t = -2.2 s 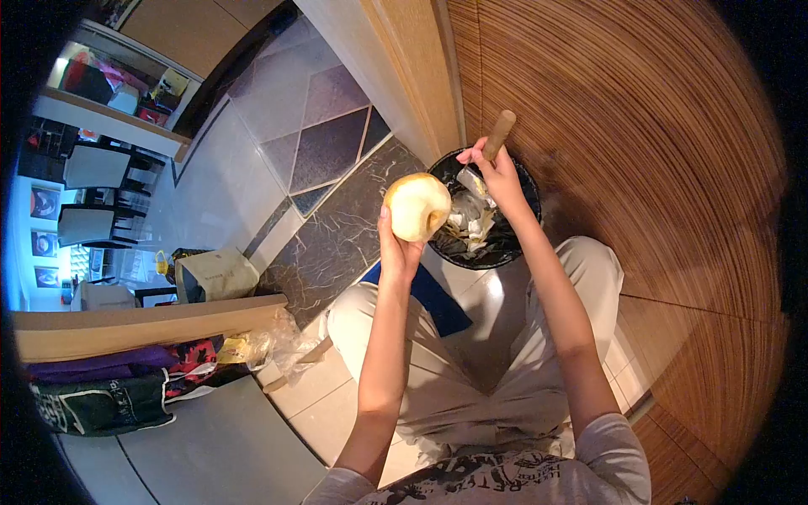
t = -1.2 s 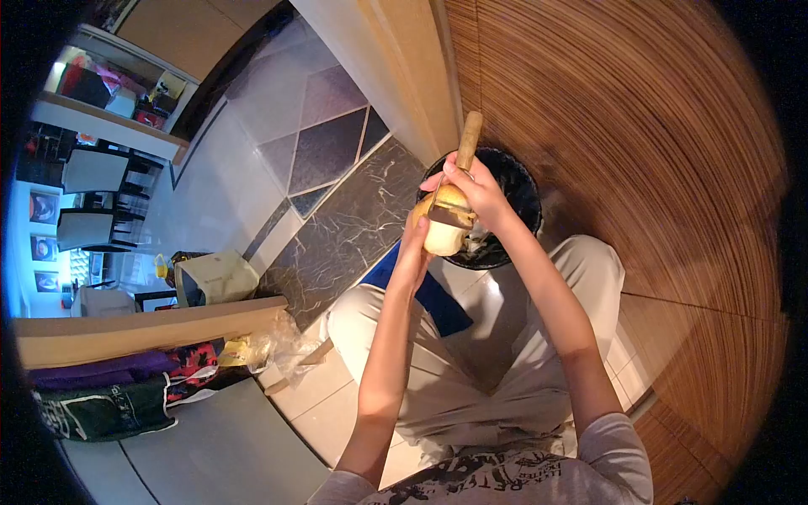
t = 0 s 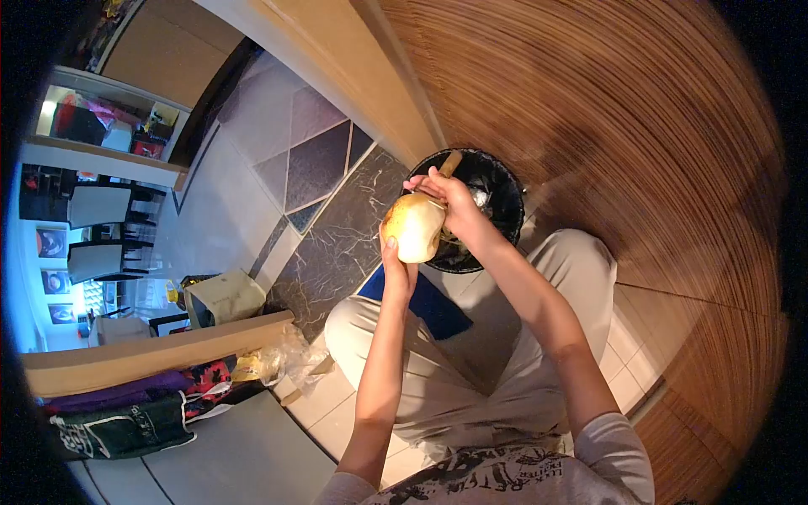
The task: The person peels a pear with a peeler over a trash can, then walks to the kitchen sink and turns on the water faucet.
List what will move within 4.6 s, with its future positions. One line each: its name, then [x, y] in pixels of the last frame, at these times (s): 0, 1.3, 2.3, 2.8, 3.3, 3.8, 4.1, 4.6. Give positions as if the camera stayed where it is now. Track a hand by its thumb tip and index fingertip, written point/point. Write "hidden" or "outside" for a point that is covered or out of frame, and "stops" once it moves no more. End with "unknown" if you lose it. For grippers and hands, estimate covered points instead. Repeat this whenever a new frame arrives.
left hand: [386, 235]/[397, 214] [391, 241]/[393, 211] [398, 228]/[398, 207] [400, 233]/[395, 201] [404, 231]/[394, 199] [415, 231]/[405, 208] stops
right hand: [431, 167]/[415, 179] [420, 170]/[410, 185] [420, 171]/[421, 171] [418, 171]/[415, 174] [430, 160]/[423, 168] [427, 167]/[424, 169] [416, 172]/[415, 173] [423, 170]/[416, 172]

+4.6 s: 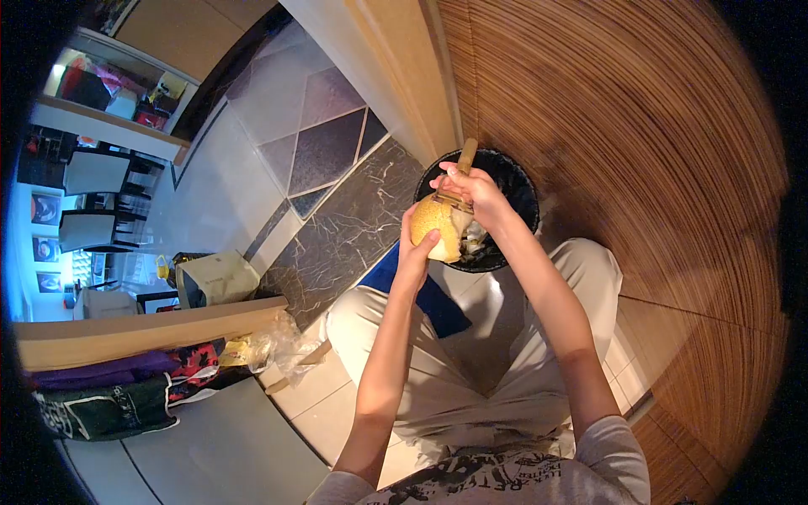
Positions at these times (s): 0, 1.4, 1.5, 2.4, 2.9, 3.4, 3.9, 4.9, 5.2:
yellow pear: [437, 229] [392, 204] [389, 203] [429, 208] [439, 218] stops
wooden-handled peeler: [462, 174] [461, 169] [459, 190] [470, 171] [452, 180] [445, 182] [458, 176] [458, 175] [471, 173]
left hand: [439, 230]/[422, 204] [370, 209]/[383, 190] [364, 209]/[379, 190] [388, 204]/[423, 190] [410, 206]/[430, 197] [411, 207]/[428, 193] [398, 211]/[423, 196] [413, 218]/[425, 196] [411, 217]/[431, 203]
right hand: [451, 165]/[442, 166] [458, 169]/[458, 165] [465, 193]/[461, 181] [463, 154]/[449, 167] [427, 188]/[435, 170] [425, 188]/[431, 177] [442, 171]/[447, 168] [445, 166]/[448, 168] [464, 157]/[453, 163]

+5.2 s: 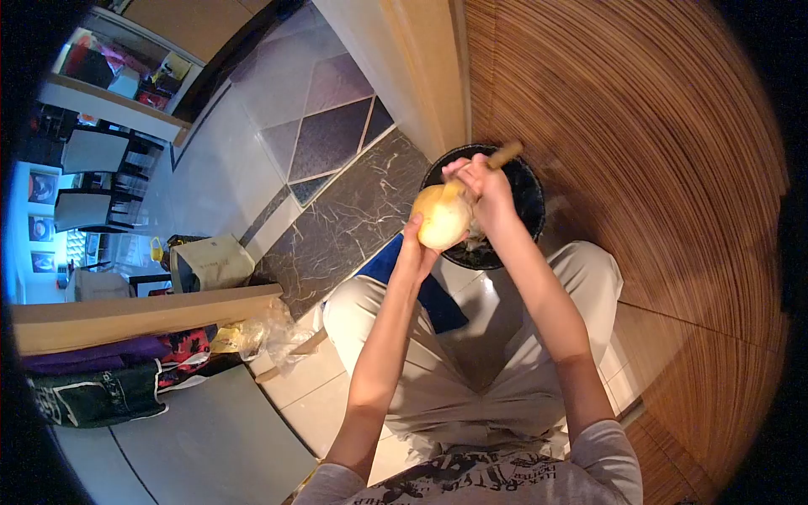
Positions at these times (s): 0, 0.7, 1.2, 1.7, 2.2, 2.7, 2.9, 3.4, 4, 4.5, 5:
yellow pear: [442, 216] [420, 206] [425, 210] [426, 206] [437, 222] [441, 241] [440, 243] [453, 249] [456, 247] [448, 241] [440, 226]
wooden-handled peeler: [482, 169] [478, 169] [478, 184] [504, 150] [480, 175] [456, 196] [452, 194] [469, 172] [465, 178] [460, 181] [470, 167]
left hand: [419, 209]/[439, 197] [382, 198]/[420, 183] [384, 198]/[423, 183] [377, 203]/[422, 181] [393, 203]/[442, 186] [404, 215]/[446, 199] [400, 218]/[451, 207] [415, 224]/[461, 218] [425, 234]/[457, 221] [411, 227]/[449, 210] [423, 245]/[414, 195]
right hand: [476, 153]/[465, 158] [474, 162]/[471, 149] [481, 183]/[470, 171] [497, 135]/[491, 132] [460, 178]/[459, 169] [442, 207]/[443, 198] [441, 199]/[440, 195] [460, 162]/[453, 168] [451, 182]/[448, 180] [448, 184]/[448, 182] [462, 153]/[456, 156]

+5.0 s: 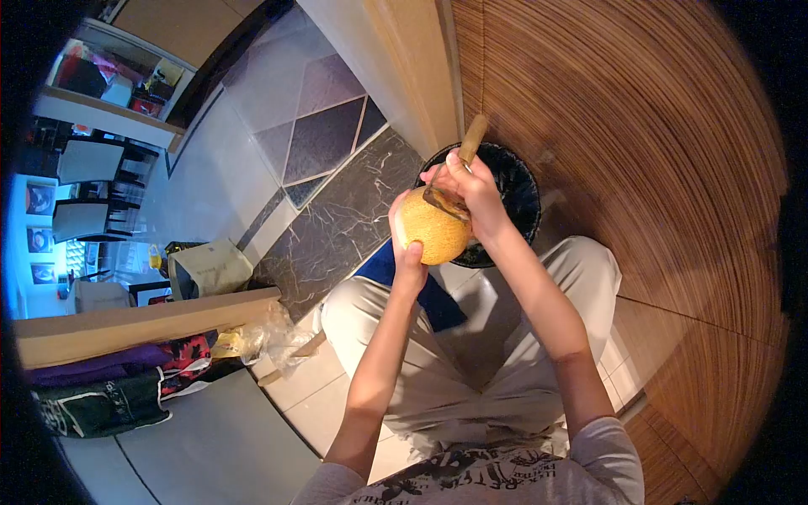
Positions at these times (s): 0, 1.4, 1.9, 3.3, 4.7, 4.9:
yellow pear: [433, 226] [445, 218] [438, 223] [421, 216] [411, 206] [400, 204]
wooden-handled peeler: [461, 165] [455, 173] [444, 181] [464, 178] [470, 184] [477, 181]
left hand: [415, 247]/[406, 195] [401, 203]/[428, 186] [405, 202]/[422, 187] [401, 213]/[390, 195] [374, 206]/[395, 186] [363, 204]/[388, 185]
right hand: [452, 151]/[446, 154] [438, 172]/[437, 170] [427, 184]/[432, 177] [457, 166]/[450, 173] [466, 171]/[455, 179] [474, 168]/[467, 174]

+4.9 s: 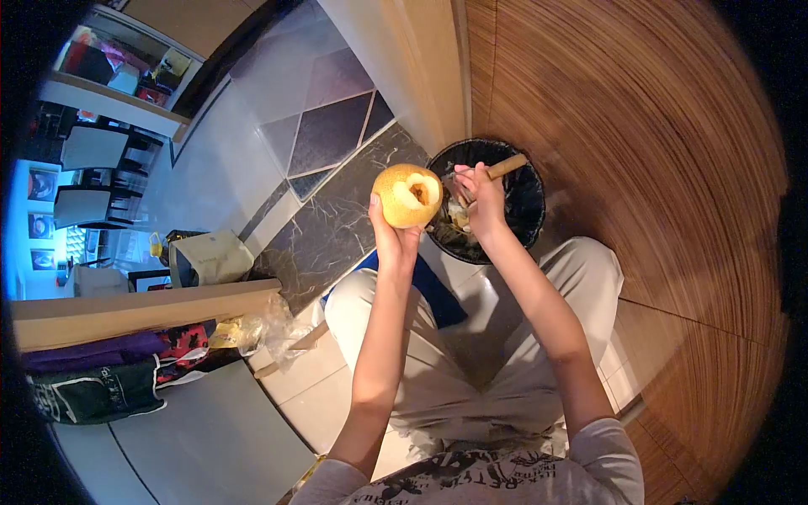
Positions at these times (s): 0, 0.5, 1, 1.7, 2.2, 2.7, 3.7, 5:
yellow pear: [407, 196] [437, 210] [448, 218] [435, 209] [438, 208] [446, 217] [415, 213] [439, 216]
wooden-handled peeler: [484, 177] [465, 171] [450, 178] [490, 160] [455, 171] [466, 167] [476, 174] [447, 183]
left hand: [370, 194]/[395, 177] [404, 194]/[428, 186] [425, 197]/[443, 186] [408, 198]/[414, 187] [409, 192]/[434, 182] [433, 210]/[433, 196] [428, 221]/[385, 203] [454, 238]/[418, 197]
right hand: [481, 163]/[474, 169] [453, 167]/[455, 163] [435, 181]/[434, 174] [493, 144]/[478, 149] [443, 165]/[443, 162] [455, 160]/[451, 165] [478, 161]/[457, 170] [433, 182]/[433, 177]

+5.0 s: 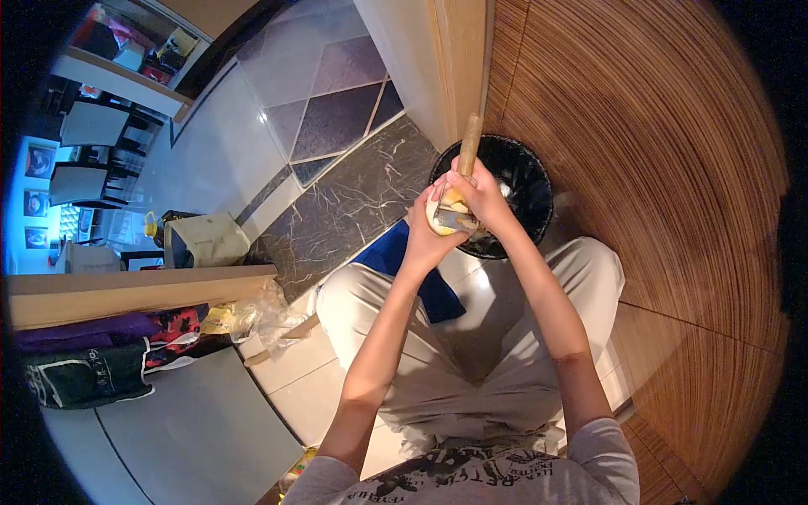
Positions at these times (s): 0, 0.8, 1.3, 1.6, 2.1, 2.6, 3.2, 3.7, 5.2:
yellow pear: [451, 208] [446, 209] [429, 191] [455, 197] [465, 206] [462, 208] [473, 217] [437, 194] [486, 232]
wooden-handled peeler: [463, 175] [497, 168] [498, 165] [507, 159] [500, 175] [498, 174] [507, 160] [518, 156] [505, 180]
left hand: [464, 230]/[430, 188] [454, 213]/[425, 188] [443, 203]/[401, 176] [466, 219]/[431, 173] [472, 226]/[447, 182] [466, 220]/[444, 184] [477, 242]/[458, 187] [418, 191]/[426, 178] [483, 250]/[479, 198]
right hand: [449, 173]/[449, 168] [489, 156]/[490, 158] [496, 163]/[494, 147] [500, 150]/[497, 153] [499, 164]/[491, 168] [497, 162]/[488, 166] [505, 149]/[494, 152] [510, 150]/[510, 146] [493, 180]/[493, 175]

